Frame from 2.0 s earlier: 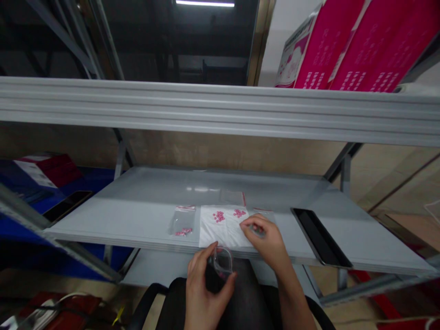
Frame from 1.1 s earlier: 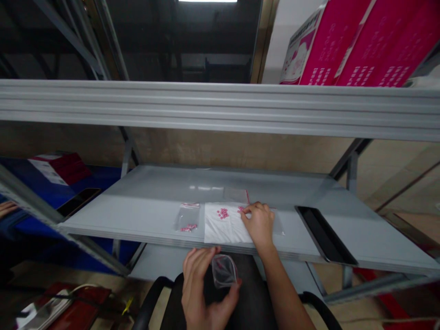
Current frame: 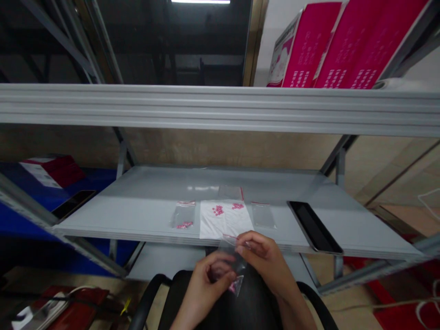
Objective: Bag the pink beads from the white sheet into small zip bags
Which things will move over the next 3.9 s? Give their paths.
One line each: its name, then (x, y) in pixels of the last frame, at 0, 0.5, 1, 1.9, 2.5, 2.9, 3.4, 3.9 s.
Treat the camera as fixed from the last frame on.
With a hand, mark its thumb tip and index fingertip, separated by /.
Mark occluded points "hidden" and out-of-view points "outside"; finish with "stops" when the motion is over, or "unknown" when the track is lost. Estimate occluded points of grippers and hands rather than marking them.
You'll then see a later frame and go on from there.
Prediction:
small clear zip bag: (232, 269) (226, 265) (227, 275) (222, 270) (221, 270) (219, 267) (216, 266) (209, 264)
left hand: (236, 272)/(235, 260) (218, 260)/(219, 258) (220, 262)/(221, 270) (216, 261)/(220, 266) (213, 259)/(215, 265) (209, 255)/(210, 264) (205, 253)/(206, 256) (202, 252)/(200, 257)
right hand: (236, 248)/(237, 248) (234, 259)/(233, 258) (228, 268)/(223, 258) (226, 263)/(224, 265) (225, 260)/(224, 264) (224, 255)/(223, 257) (224, 253)/(225, 258) (212, 250)/(210, 256)

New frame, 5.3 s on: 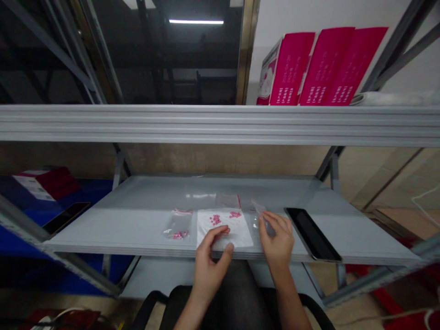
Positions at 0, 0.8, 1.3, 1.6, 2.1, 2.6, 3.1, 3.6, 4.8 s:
small clear zip bag: (259, 216) (217, 265) (220, 281) (220, 290) (219, 291) (223, 288) (218, 283) (212, 263) (208, 260)
left hand: (228, 241)/(226, 228) (208, 256)/(202, 245) (215, 277)/(208, 294) (222, 282)/(218, 306) (211, 292)/(210, 309) (232, 311)/(226, 261) (226, 295)/(223, 267) (217, 270)/(208, 247) (214, 261)/(205, 243)
right hand: (260, 221)/(257, 217) (231, 262)/(228, 265) (215, 294)/(226, 300) (218, 297)/(226, 308) (227, 288)/(233, 302) (231, 282)/(239, 294) (231, 267)/(238, 284) (223, 222)/(219, 221) (223, 224)/(220, 226)

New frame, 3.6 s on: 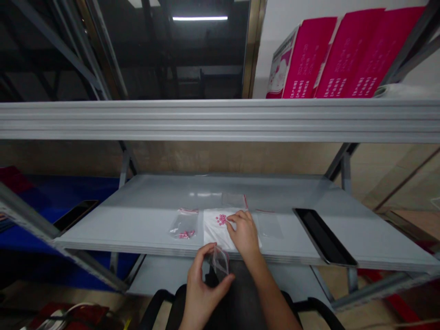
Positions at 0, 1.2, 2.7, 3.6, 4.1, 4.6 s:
small clear zip bag: (219, 264) (216, 261) (214, 261) (212, 262) (214, 264) (229, 278)
left hand: (223, 271)/(214, 247) (221, 262)/(211, 243) (219, 265)/(209, 244) (217, 267)/(203, 246) (222, 269)/(210, 246) (227, 280)/(225, 263)
right hand: (229, 221)/(225, 221) (229, 223)/(225, 225) (222, 241)/(220, 245) (219, 226)/(217, 228) (223, 267)/(219, 265) (233, 261)/(236, 259)

